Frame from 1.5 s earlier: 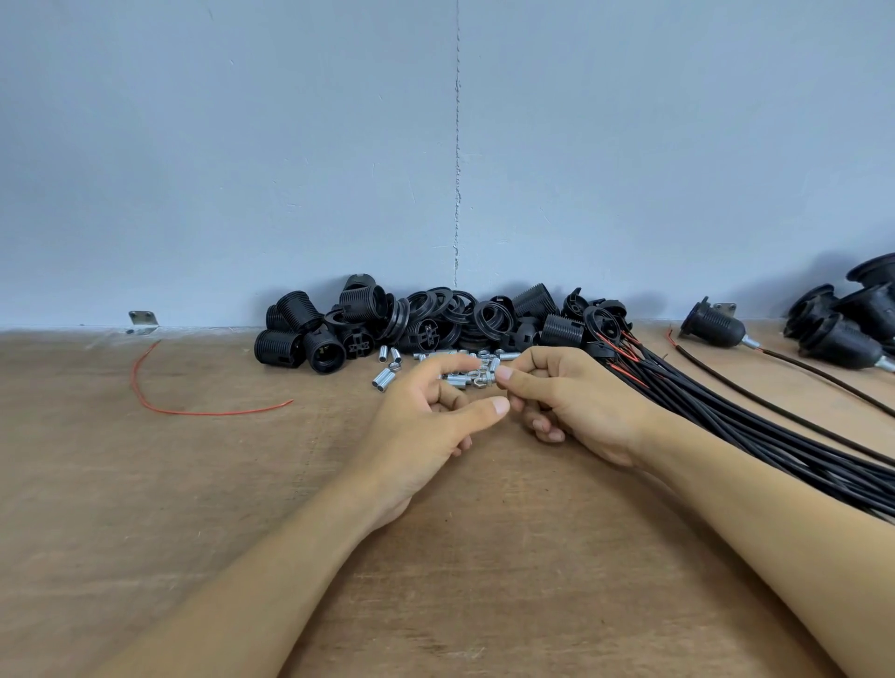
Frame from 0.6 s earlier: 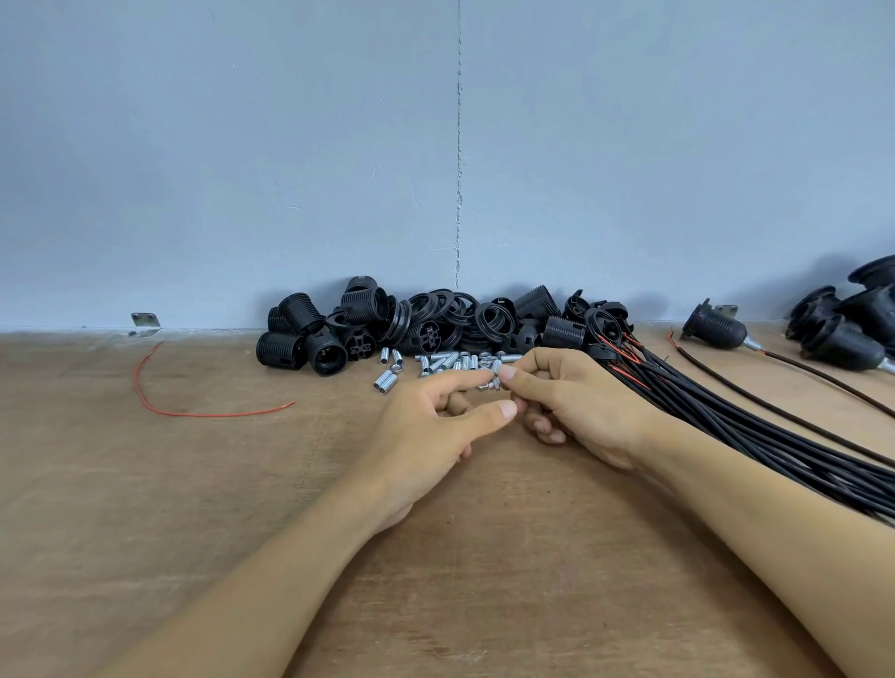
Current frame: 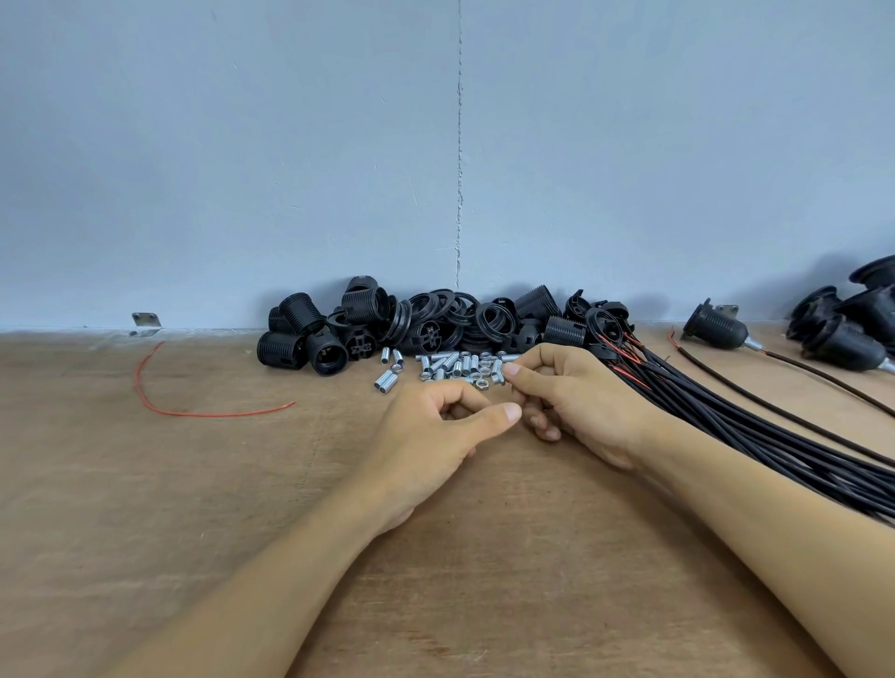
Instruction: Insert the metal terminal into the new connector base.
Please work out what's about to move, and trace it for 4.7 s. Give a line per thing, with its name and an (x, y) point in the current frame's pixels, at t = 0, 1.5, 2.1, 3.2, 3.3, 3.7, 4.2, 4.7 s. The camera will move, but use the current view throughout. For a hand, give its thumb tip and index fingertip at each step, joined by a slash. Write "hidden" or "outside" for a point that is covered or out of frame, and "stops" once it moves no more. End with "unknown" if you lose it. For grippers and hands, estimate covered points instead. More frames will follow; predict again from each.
silver threaded metal terminal: (499, 366) (536, 320) (529, 333) (553, 323) (545, 325) (540, 337) (547, 330) (540, 331)
silver threaded metal terminal: hidden hidden hidden (555, 408) (558, 417) (561, 423) (511, 401) (504, 390)
left hand: (520, 408)/(502, 424) (540, 448)/(532, 459) (539, 449)/(531, 460) (537, 443)/(546, 434) (539, 445)/(561, 422) (572, 452)/(573, 430) (521, 420)/(516, 393) (527, 422)/(517, 417)
right hand: (503, 368)/(510, 377) (539, 363)/(530, 298) (525, 369)/(521, 310) (543, 359)/(537, 309) (538, 365)/(534, 308) (544, 358)/(526, 321) (549, 351)/(533, 314) (539, 353)/(525, 317)

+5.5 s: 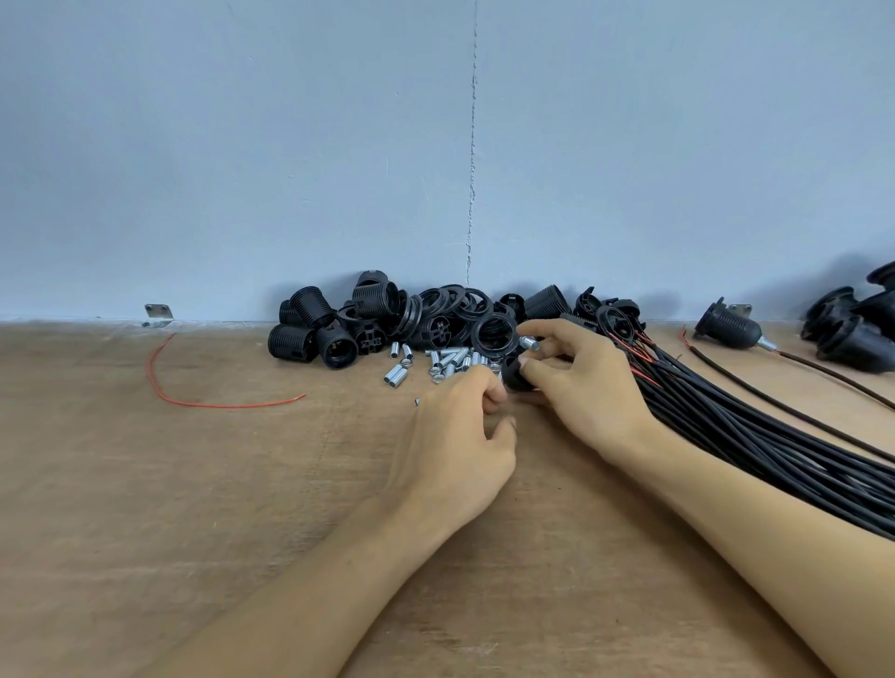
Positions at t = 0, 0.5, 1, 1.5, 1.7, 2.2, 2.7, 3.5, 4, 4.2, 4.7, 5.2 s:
silver threaded metal terminal: (527, 343) (547, 333) (539, 339) (551, 333) (554, 330) (552, 335) (553, 335) (544, 338) (520, 341) (507, 350) (501, 344) (490, 362)
black connector base cap: (517, 372) (533, 355) (525, 362) (535, 354) (539, 351) (538, 354) (540, 354) (531, 357) (508, 371) (496, 379) (466, 362) (469, 359)
left hand: (509, 418)/(509, 403) (518, 419)/(518, 405) (514, 424)/(518, 418) (513, 414)/(523, 385) (515, 411)/(532, 383) (518, 412)/(525, 393) (519, 411)/(530, 385) (520, 409)/(527, 381) (515, 393)/(497, 346) (511, 405)/(511, 368) (480, 366)/(466, 372) (475, 348)/(473, 370)
right hand: (526, 357)/(516, 328) (540, 347)/(535, 316) (536, 350)/(526, 324) (545, 346)/(537, 319) (547, 344)/(539, 316) (547, 346)/(538, 321) (547, 346)/(538, 322) (538, 349)/(528, 325) (517, 356)/(508, 327) (501, 363)/(497, 336) (508, 347)/(502, 333) (498, 362)/(499, 362)

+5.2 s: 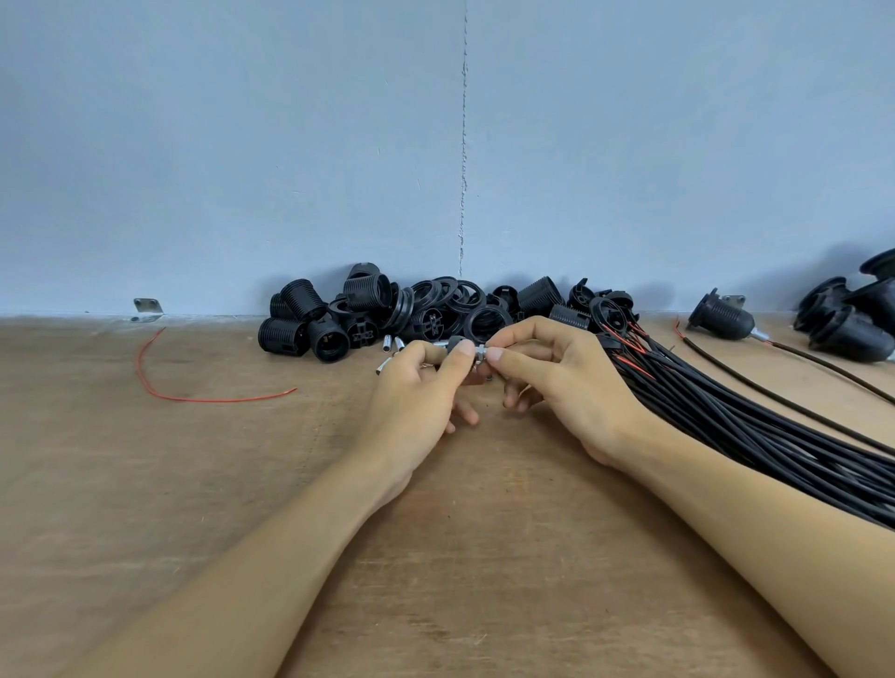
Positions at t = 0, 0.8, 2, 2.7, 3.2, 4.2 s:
silver threaded metal terminal: (481, 354) (479, 357) (507, 354) (497, 349) (494, 355) (503, 359)
black connector base cap: (460, 351) (462, 357) (486, 353) (479, 356) (479, 360) (483, 364)
left hand: (466, 340)/(464, 362) (455, 351)/(461, 373) (476, 361)/(485, 353) (483, 372)/(480, 336) (475, 378)/(480, 337) (480, 382)/(488, 342)
right hand: (490, 354)/(490, 354) (487, 355)/(487, 354) (510, 313)/(516, 383) (501, 345)/(498, 352) (500, 338)/(509, 354) (508, 327)/(518, 370)

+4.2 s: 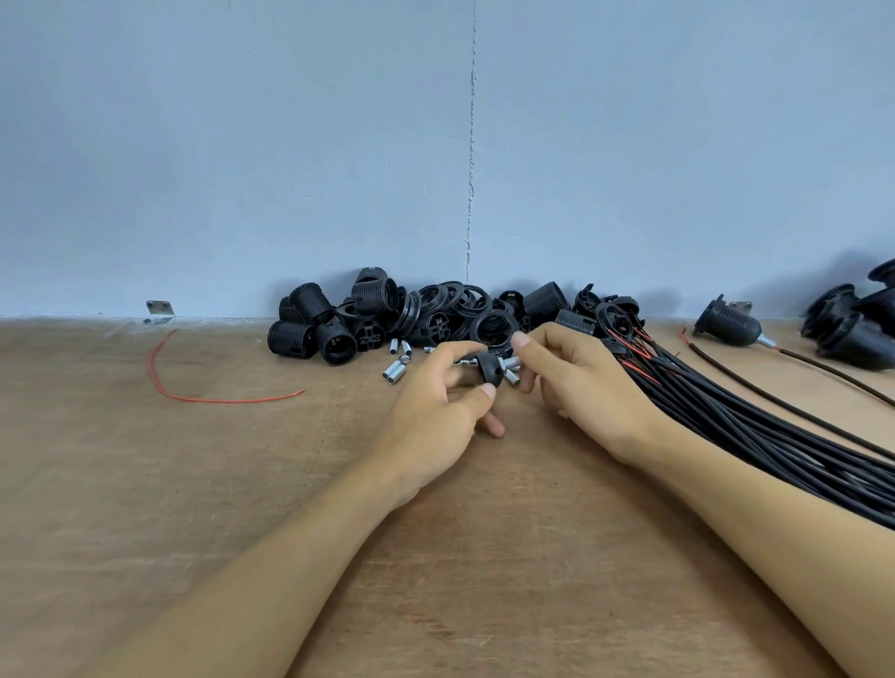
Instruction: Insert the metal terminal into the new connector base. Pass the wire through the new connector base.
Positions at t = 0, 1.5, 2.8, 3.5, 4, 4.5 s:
silver threaded metal terminal: (509, 363) (517, 368) (516, 368) (526, 401) hidden hidden
black connector base cap: (489, 368) (499, 369) (489, 374) (505, 394) (459, 375) (481, 385)
black two-core wire: hidden hidden hidden hidden (678, 411) (544, 371)
left hand: (487, 385)/(495, 346) (512, 371)/(508, 353) (513, 388)/(490, 353) (520, 413)/(513, 379) (495, 388)/(486, 373) (408, 327)/(410, 356)
right hand: (514, 331)/(524, 374) (516, 341)/(538, 385) (529, 330)/(541, 382) (624, 351)/(607, 328) (485, 368)/(486, 314) (513, 360)/(516, 363)

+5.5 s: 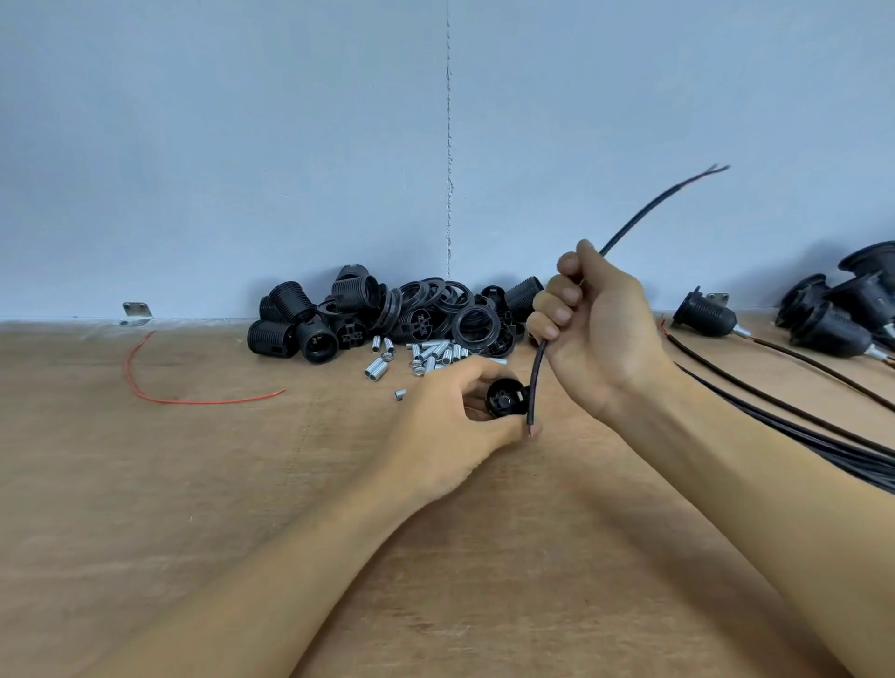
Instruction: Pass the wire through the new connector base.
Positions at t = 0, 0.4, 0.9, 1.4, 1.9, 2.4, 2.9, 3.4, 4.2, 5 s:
silver threaded metal terminal: hidden hidden hidden hidden hidden (514, 425) (504, 400) (502, 371) (470, 354) (544, 393)
black connector base cap: (506, 398) (519, 409) (527, 417) (520, 412) (502, 395) (510, 396) (509, 375) (484, 364) (448, 348) (523, 399)
black two-core wire: (594, 261) (620, 255) (616, 246) (615, 233) (604, 230) (560, 234) (492, 314) (448, 318) (533, 354) (559, 389)
left hand: (543, 425)/(525, 385) (565, 431)/(532, 397) (577, 442)/(534, 412) (566, 425)/(524, 401) (549, 413)/(499, 382) (543, 372)/(530, 399) (515, 356)/(528, 373) (501, 343)/(494, 340) (463, 342)/(436, 345) (508, 402)/(520, 409)
right hand: (577, 246)/(573, 275) (607, 237)/(606, 273) (598, 232)/(596, 277) (594, 223)/(593, 272) (583, 220)/(583, 273) (528, 237)/(509, 289) (474, 325)/(450, 369) (480, 299)/(482, 382) (553, 316)/(570, 345) (547, 348)/(550, 330)

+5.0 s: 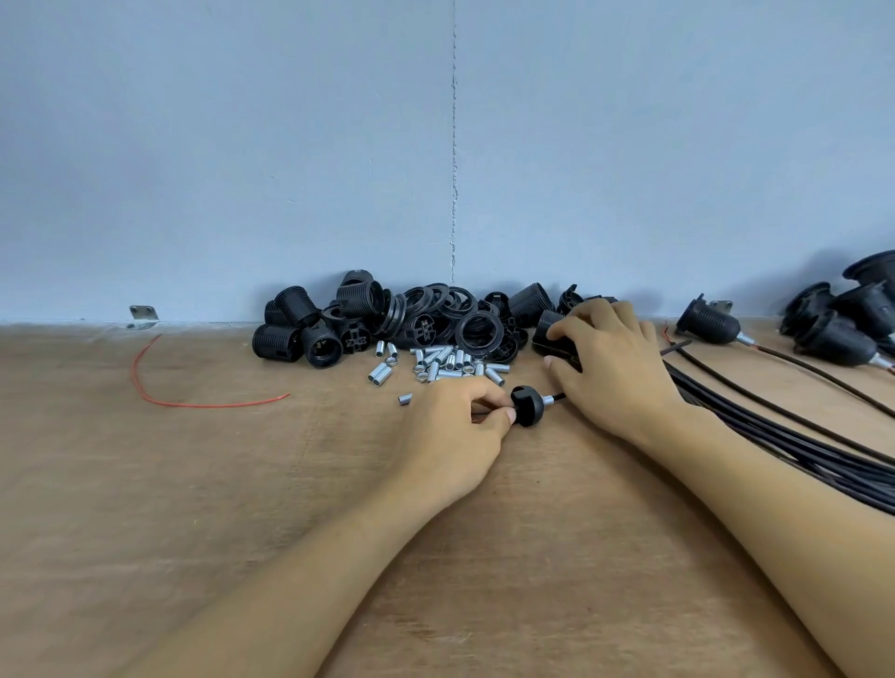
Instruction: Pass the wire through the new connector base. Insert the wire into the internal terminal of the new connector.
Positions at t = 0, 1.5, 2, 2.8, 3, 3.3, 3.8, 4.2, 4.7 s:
black connector base cap: (526, 405) (522, 402) (519, 399) (525, 395) (541, 377) (536, 390) stops
black two-core wire: (562, 396) (571, 389) (630, 364) (619, 369) (633, 364) (629, 365) (626, 366) stops
black threaded connector socket: (555, 335) (501, 329) (439, 366) (444, 377) (449, 386) (453, 393) (463, 395) stops
left hand: (510, 408)/(523, 415) (495, 386)/(476, 342) (457, 386)/(438, 345) (463, 400)/(449, 355) (467, 410)/(452, 364) (462, 418)/(456, 373) (464, 416)/(467, 373) (464, 416)/(473, 378) (452, 415)/(479, 377)
right hand: (550, 354)/(553, 336) (523, 321)/(523, 303) (491, 399)/(490, 397) (488, 399)/(482, 398) (509, 368)/(503, 371) (490, 377)/(494, 385) (485, 386)/(492, 388) stops

